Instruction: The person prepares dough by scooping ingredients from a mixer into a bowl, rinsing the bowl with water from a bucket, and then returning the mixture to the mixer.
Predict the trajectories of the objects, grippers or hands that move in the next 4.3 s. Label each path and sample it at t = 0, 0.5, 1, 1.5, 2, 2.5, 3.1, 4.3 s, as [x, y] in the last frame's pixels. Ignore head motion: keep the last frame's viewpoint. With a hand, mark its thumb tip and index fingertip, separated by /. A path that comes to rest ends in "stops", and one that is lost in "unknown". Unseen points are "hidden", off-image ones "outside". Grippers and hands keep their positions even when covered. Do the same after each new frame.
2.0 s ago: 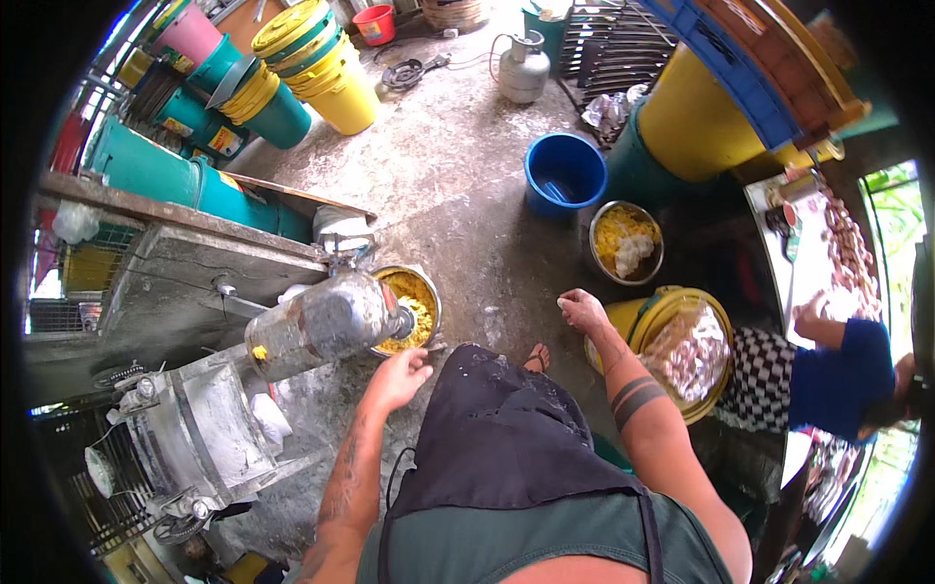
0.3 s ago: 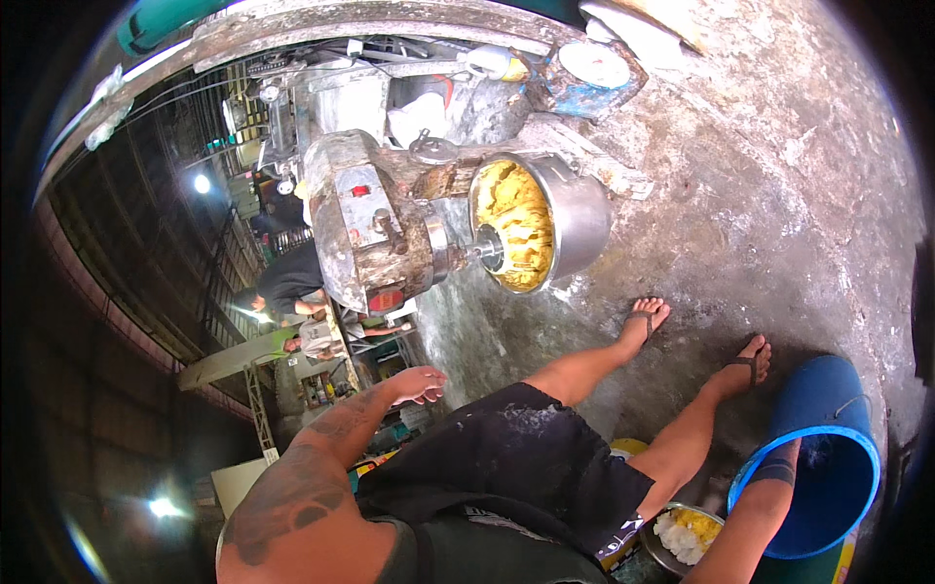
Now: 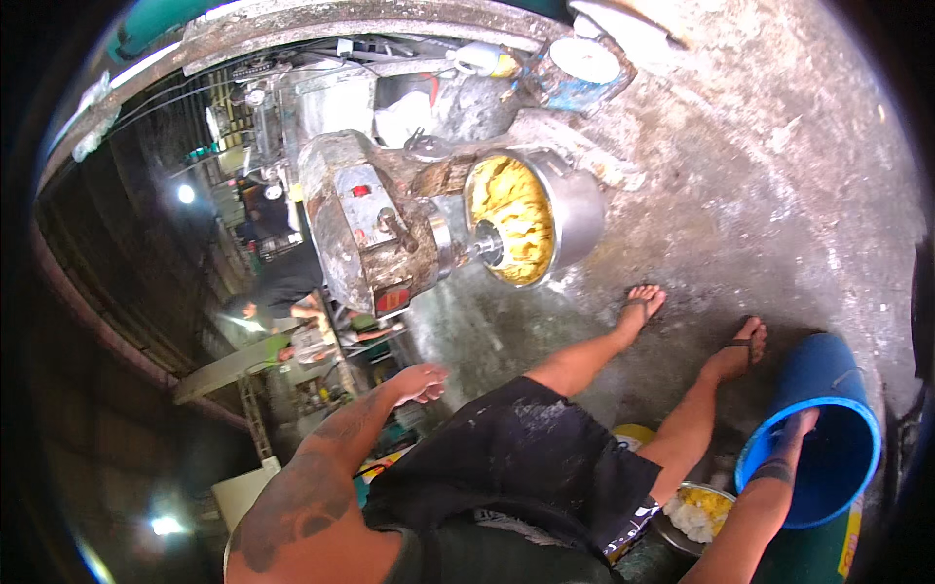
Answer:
left hand: [455, 371]/[457, 372] [399, 345]/[392, 338] [329, 247]/[330, 258] [318, 254]/[313, 274] [308, 247]/[312, 267] [306, 245]/[310, 268] [313, 245]/[312, 263] [315, 241]/[312, 255]

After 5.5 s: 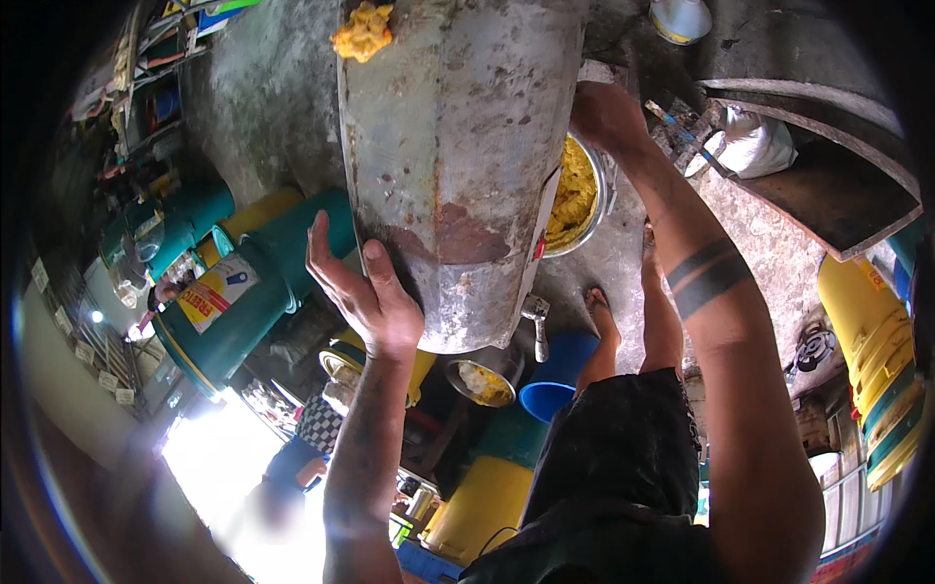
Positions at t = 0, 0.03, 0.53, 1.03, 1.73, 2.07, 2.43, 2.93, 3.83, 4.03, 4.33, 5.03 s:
left hand: [374, 241]/[324, 215] [375, 242]/[325, 216] [367, 224]/[310, 193] [388, 234]/[327, 201] [387, 221]/[329, 188] [393, 229]/[334, 197] [376, 245]/[334, 207] [377, 251]/[331, 213] [376, 243]/[334, 196] [376, 242]/[335, 194] [374, 249]/[334, 201] [398, 266]/[395, 252]
right hand: [584, 94]/[584, 87] [580, 106]/[577, 96] [577, 89]/[580, 83] [577, 101]/[573, 91] [576, 92]/[577, 86] [580, 72]/[576, 52] [586, 64]/[581, 61] [581, 80]/[586, 82] [590, 98]/[589, 87] [605, 56]/[603, 53] [607, 116]/[604, 109] [624, 192]/[628, 173]

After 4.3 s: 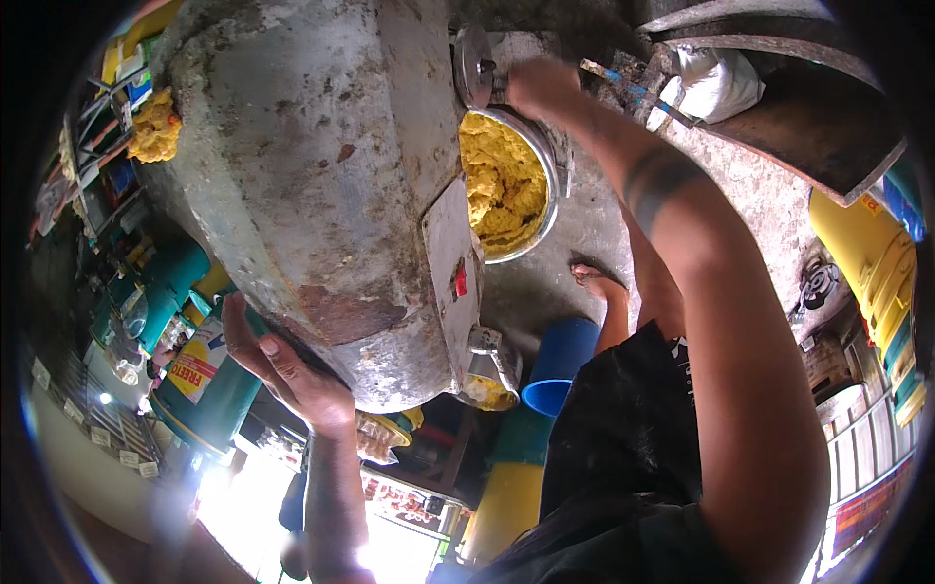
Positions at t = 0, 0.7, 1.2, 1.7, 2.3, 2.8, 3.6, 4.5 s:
wire whisk mixer attachment: hidden hidden [446, 215] [434, 177] [427, 204] [430, 193] [418, 189] [445, 150]
left hand: [264, 347]/[231, 296] [349, 314]/[344, 300] [418, 221]/[408, 210] [404, 190]/[407, 179] [459, 204]/[437, 204] [477, 197]/[480, 185] [424, 194]/[409, 190] [399, 159]/[390, 141]
right hand: [525, 93]/[521, 86] [567, 172]/[566, 149] [478, 214]/[482, 205] [459, 216]/[455, 208] [458, 142]/[449, 129] [461, 87]/[456, 79] [458, 71]/[426, 58] [441, 119]/[455, 95]

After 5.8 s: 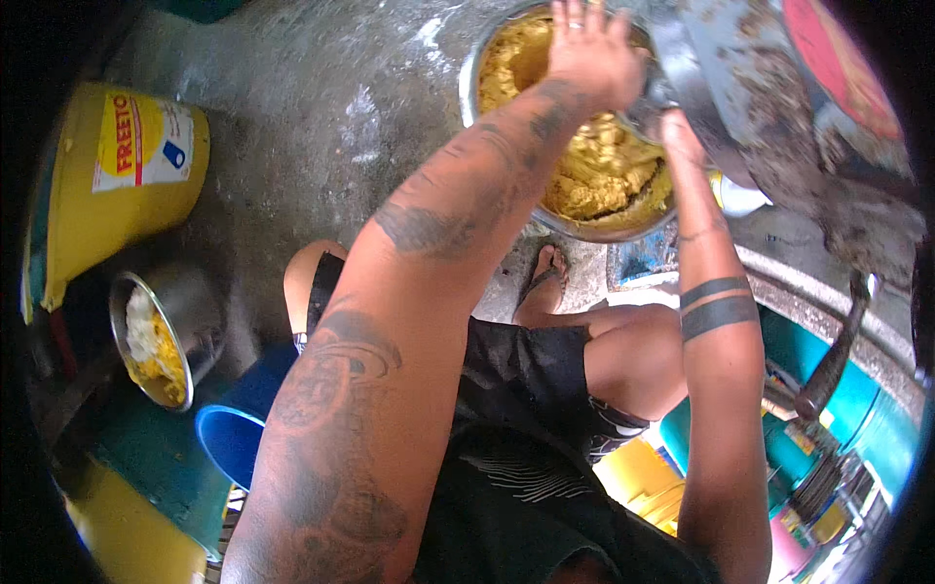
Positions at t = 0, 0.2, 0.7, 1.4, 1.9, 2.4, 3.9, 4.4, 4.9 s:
steel mixing bowl of yellow dough: [577, 139] [577, 139] [577, 139] [573, 142] [552, 161] [581, 158] [321, 353] stops
wire whisk mixer attachment: [621, 124] [608, 122] [568, 128] hidden hidden hidden [361, 331] [334, 338] [370, 386]
left hand: [635, 59]/[614, 4] [630, 74]/[629, 23] [573, 104]/[578, 76] [520, 58]/[539, 21] [533, 53]/[530, 26] [566, 49]/[553, 32] [349, 438]/[348, 418] [464, 582]/[468, 575] outside
right hand: [661, 95]/[666, 84] [647, 96]/[659, 86] [595, 89]/[611, 76] [674, 143]/[652, 150] [661, 139]/[651, 145] [662, 136]/[656, 139] [354, 357]/[371, 356] [376, 371]/[381, 365] [460, 475]/[477, 478]

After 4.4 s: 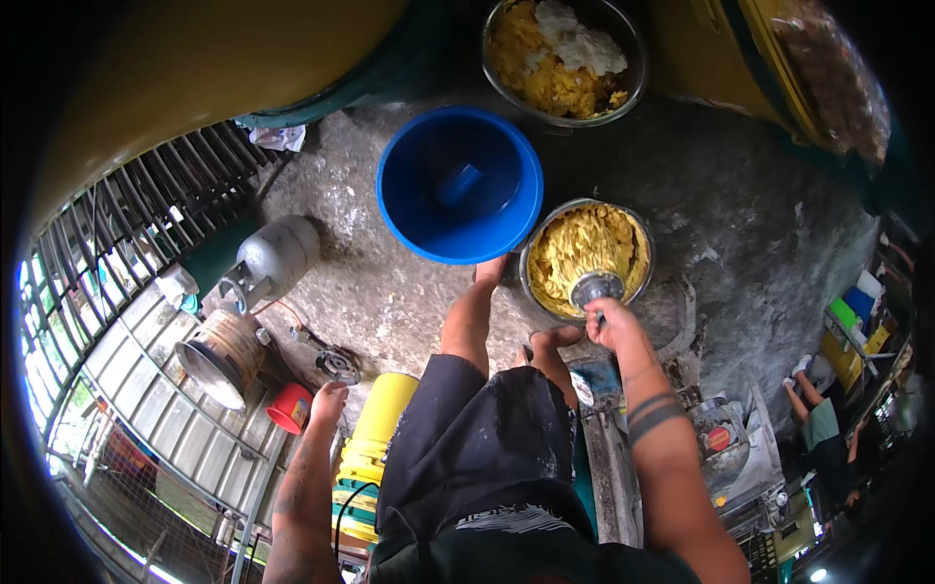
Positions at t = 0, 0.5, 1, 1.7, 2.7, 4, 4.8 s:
wire whisk mixer attachment: [593, 270] [612, 331] [634, 375] [609, 309] [596, 295] [562, 285] [590, 290]
left hand: [345, 387]/[346, 384] [347, 412]/[349, 409] [350, 355]/[353, 349] [358, 333]/[358, 329] [347, 323]/[348, 318] [367, 418]/[368, 414] [379, 434]/[378, 429]
right hand: [587, 306]/[590, 308] [608, 390]/[608, 395] [628, 451]/[630, 448] [592, 358]/[591, 361] [590, 359]/[591, 362] [562, 352]/[566, 349] [584, 345]/[588, 344]

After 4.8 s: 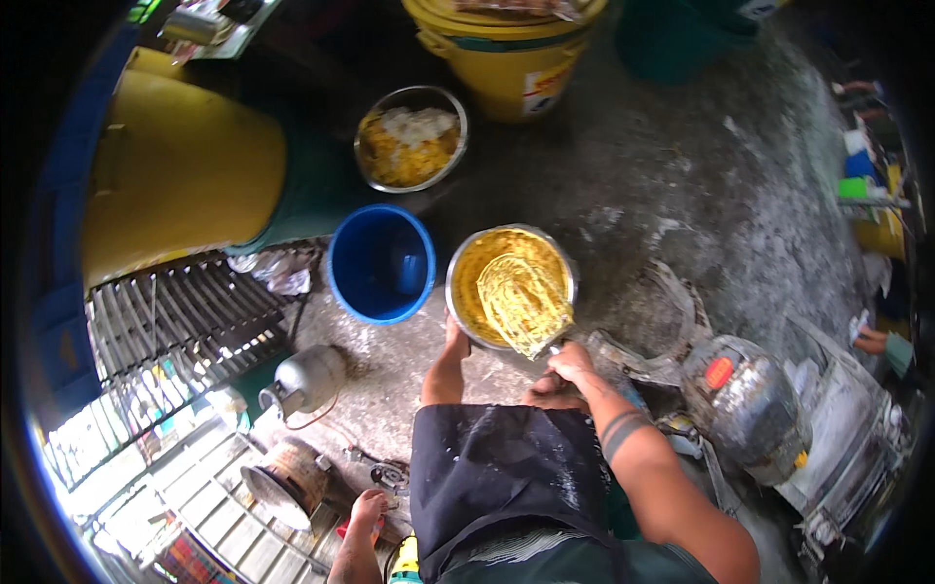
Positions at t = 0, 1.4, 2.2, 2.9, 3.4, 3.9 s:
wire whisk mixer attachment: [523, 305] [339, 131] [371, 135] [364, 125] [357, 110] [357, 110]
small blue plastic cup: [408, 273] [408, 273] [400, 259] [373, 240] [359, 203] [365, 179]
left hand: [383, 496]/[384, 493] [393, 294]/[395, 304] [403, 269]/[407, 267] [373, 261]/[379, 256] [363, 224]/[369, 220] [368, 199]/[369, 193]
right hand: [549, 362]/[558, 360] [372, 125]/[373, 124] [415, 121]/[412, 120] [396, 120]/[410, 112] [583, 372]/[591, 380] [559, 413]/[562, 420]

